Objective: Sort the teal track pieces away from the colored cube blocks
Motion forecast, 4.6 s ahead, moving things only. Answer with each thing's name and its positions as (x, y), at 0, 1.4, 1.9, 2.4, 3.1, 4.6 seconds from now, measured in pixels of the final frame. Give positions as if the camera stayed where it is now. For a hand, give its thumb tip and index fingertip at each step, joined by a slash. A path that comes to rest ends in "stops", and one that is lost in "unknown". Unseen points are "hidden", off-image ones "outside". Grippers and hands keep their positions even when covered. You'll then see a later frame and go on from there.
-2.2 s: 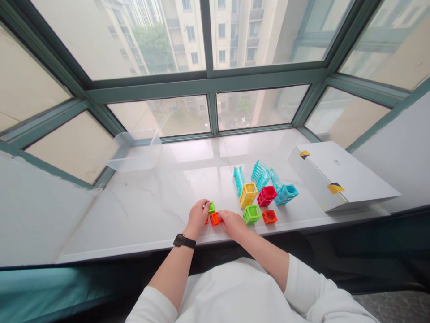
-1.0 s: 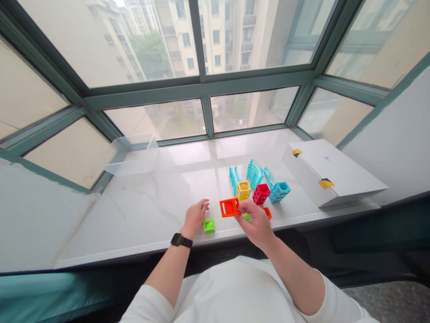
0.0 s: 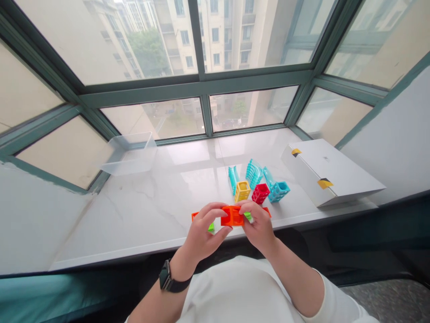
orange cube block: (232, 215) (237, 221) (287, 207) (268, 209) stops
left hand: (229, 226)/(228, 218) (219, 212)/(229, 222) (209, 209)/(207, 215) stops
right hand: (241, 213)/(240, 216) (234, 231)/(235, 205) (277, 212)/(291, 198) (263, 214)/(272, 202) (261, 217)/(267, 205) (281, 215)/(284, 204)

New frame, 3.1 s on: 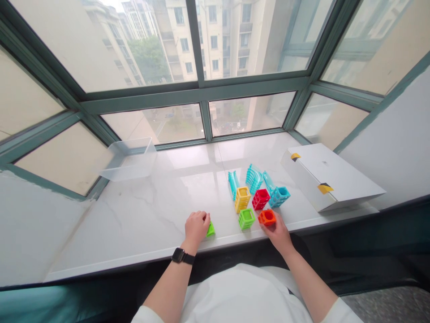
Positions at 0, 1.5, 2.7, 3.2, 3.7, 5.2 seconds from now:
green cube block: (211, 230) (211, 230) (226, 218) (230, 217) (216, 221) (232, 214)
left hand: (208, 214)/(206, 223) (208, 214)/(207, 223) (208, 215)/(208, 213) (227, 224)/(224, 206) (222, 222)/(219, 221) (230, 225)/(223, 208)
right hand: (262, 223)/(268, 210) (282, 222)/(285, 210) (224, 227)/(228, 207) (227, 231)/(232, 205) (228, 233)/(226, 209) (236, 226)/(239, 202)

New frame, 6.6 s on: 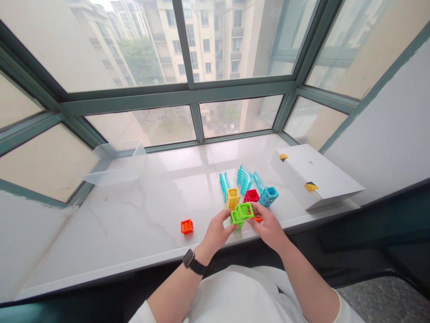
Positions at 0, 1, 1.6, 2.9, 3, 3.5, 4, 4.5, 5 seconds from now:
orange cube block: (187, 227) (187, 227) (187, 227) (178, 223) (175, 222) (195, 223) (218, 210) (251, 207) (271, 209)
left hand: (237, 226)/(236, 212) (237, 226)/(237, 213) (237, 227)/(236, 212) (179, 219)/(182, 215) (178, 218)/(182, 214) (206, 221)/(204, 215) (213, 218)/(216, 204) (246, 218)/(244, 200) (250, 217)/(254, 205)

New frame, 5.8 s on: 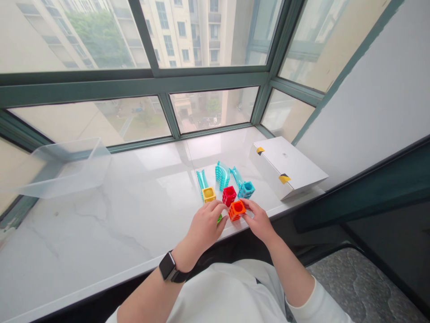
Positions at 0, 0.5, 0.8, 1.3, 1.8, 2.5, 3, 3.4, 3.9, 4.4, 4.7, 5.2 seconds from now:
green cube block: (213, 215) (213, 215) (213, 215) (213, 215) (213, 215) (213, 215) (213, 215) (213, 215) (212, 217) (208, 222) (191, 218) (175, 207)
green cube block: (214, 219) (214, 219) (214, 219) (214, 219) (214, 219) (214, 219) (214, 219) (214, 219) (212, 222) (208, 227) (187, 224) (169, 212)
green cube block: (214, 222) (214, 222) (214, 222) (214, 222) (214, 222) (214, 222) (214, 222) (214, 222) (211, 225) (206, 231) (181, 232) (163, 216)
green cube block: (214, 226) (214, 226) (214, 226) (214, 226) (214, 226) (214, 226) (214, 226) (214, 226) (204, 232) (200, 240) (170, 245) hidden
yellow cube block stack: (209, 195) (209, 195) (209, 195) (209, 195) (209, 195) (209, 195) (209, 195) (209, 195) (209, 195) (209, 195) (209, 195) (206, 208)
left hand: (226, 216)/(229, 210) (226, 218)/(229, 209) (202, 223)/(205, 207) (165, 227)/(167, 219) (167, 228)/(169, 222) (167, 230)/(171, 223) (168, 229)/(171, 224) (168, 229)/(171, 224) (168, 230)/(171, 224) (184, 240)/(179, 222) (184, 238)/(179, 220) (164, 220)/(162, 208)
right hand: (243, 212)/(240, 200) (237, 217)/(240, 198) (232, 216)/(236, 204) (232, 216)/(236, 205) (235, 218)/(241, 200) (176, 239)/(162, 231) (182, 237)/(175, 233) (182, 242)/(175, 235) (208, 221)/(200, 212) (211, 224)/(196, 216) (195, 223)/(185, 210) (213, 203)/(200, 196)

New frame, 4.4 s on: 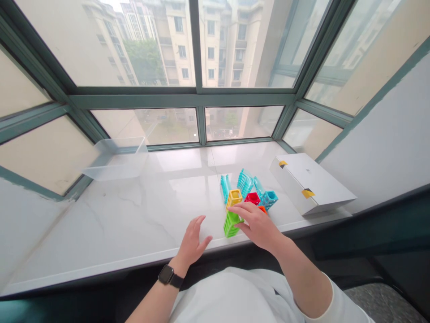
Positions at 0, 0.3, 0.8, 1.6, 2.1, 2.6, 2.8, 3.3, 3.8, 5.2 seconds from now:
orange cube block: (257, 216) (257, 216) (257, 216) (257, 216) (257, 216) (257, 216) (257, 216) (255, 217) (215, 212) (191, 195)
orange cube block: (263, 210) (263, 210) (263, 210) (263, 210) (263, 210) (263, 210) (263, 210) (258, 212) (226, 210) (198, 222)
orange cube block: (253, 221) (253, 221) (253, 221) (253, 221) (253, 221) (253, 221) (253, 221) (252, 221) (210, 217) (187, 201)
green cube block: (235, 218) (220, 213) (199, 204) (202, 202) (196, 204) (207, 205) stops
green cube block: (232, 224) (213, 219) (193, 208) (194, 206) (198, 205) (201, 204) stops
green cube block: (230, 229) (207, 225) (187, 210) (187, 209) (186, 209) (180, 210) (181, 210) stops
green cube block: (228, 232) (202, 232) hidden hidden hidden (170, 215) (167, 216) stops
yellow cube block stack: (234, 199) (234, 199) (232, 207) (199, 216) (194, 215) (196, 212) stops
left hand: (208, 234)/(205, 216) (210, 231)/(207, 214) (189, 214)/(188, 203) (191, 225)/(192, 212) (186, 222)/(185, 207) (185, 218)/(183, 209) (184, 219)/(183, 209) (194, 218)/(194, 207) (215, 218)/(214, 205) (190, 200)/(195, 191)
right hand: (238, 220)/(227, 210) (226, 216)/(219, 203) (238, 203)/(227, 195) (214, 217)/(208, 204) (201, 219)/(197, 199) (199, 219)/(205, 200) (199, 218)/(206, 199) (254, 212)/(255, 203) (225, 212)/(225, 207) (201, 211)/(202, 202)

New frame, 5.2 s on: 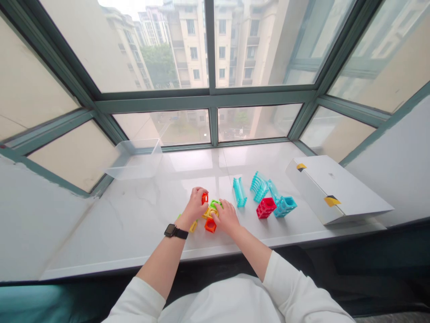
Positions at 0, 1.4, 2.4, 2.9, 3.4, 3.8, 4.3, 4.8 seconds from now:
green cube block: (220, 206) (221, 205) (216, 211) (220, 212) (226, 213) (235, 209) (236, 214) (236, 214)
yellow cube block stack: (209, 214) (212, 214) (211, 220) (218, 216) stops
red cube block stack: (265, 208) (265, 208) (265, 208) (265, 208) (265, 208) (265, 208) (262, 211) (250, 219)
left hand: (203, 202)/(208, 193) (194, 225)/(184, 210) (187, 228)/(187, 219) (183, 226)/(182, 214) (186, 211)/(186, 201) (223, 225)/(227, 216) (225, 228)/(230, 220) (238, 234)/(234, 213)
right hand: (213, 213)/(214, 204) (219, 209)/(217, 200) (214, 215)/(209, 203) (219, 215)/(215, 203) (224, 218)/(222, 206) (231, 210)/(234, 203) (255, 210)/(253, 200) (258, 218)/(249, 207)

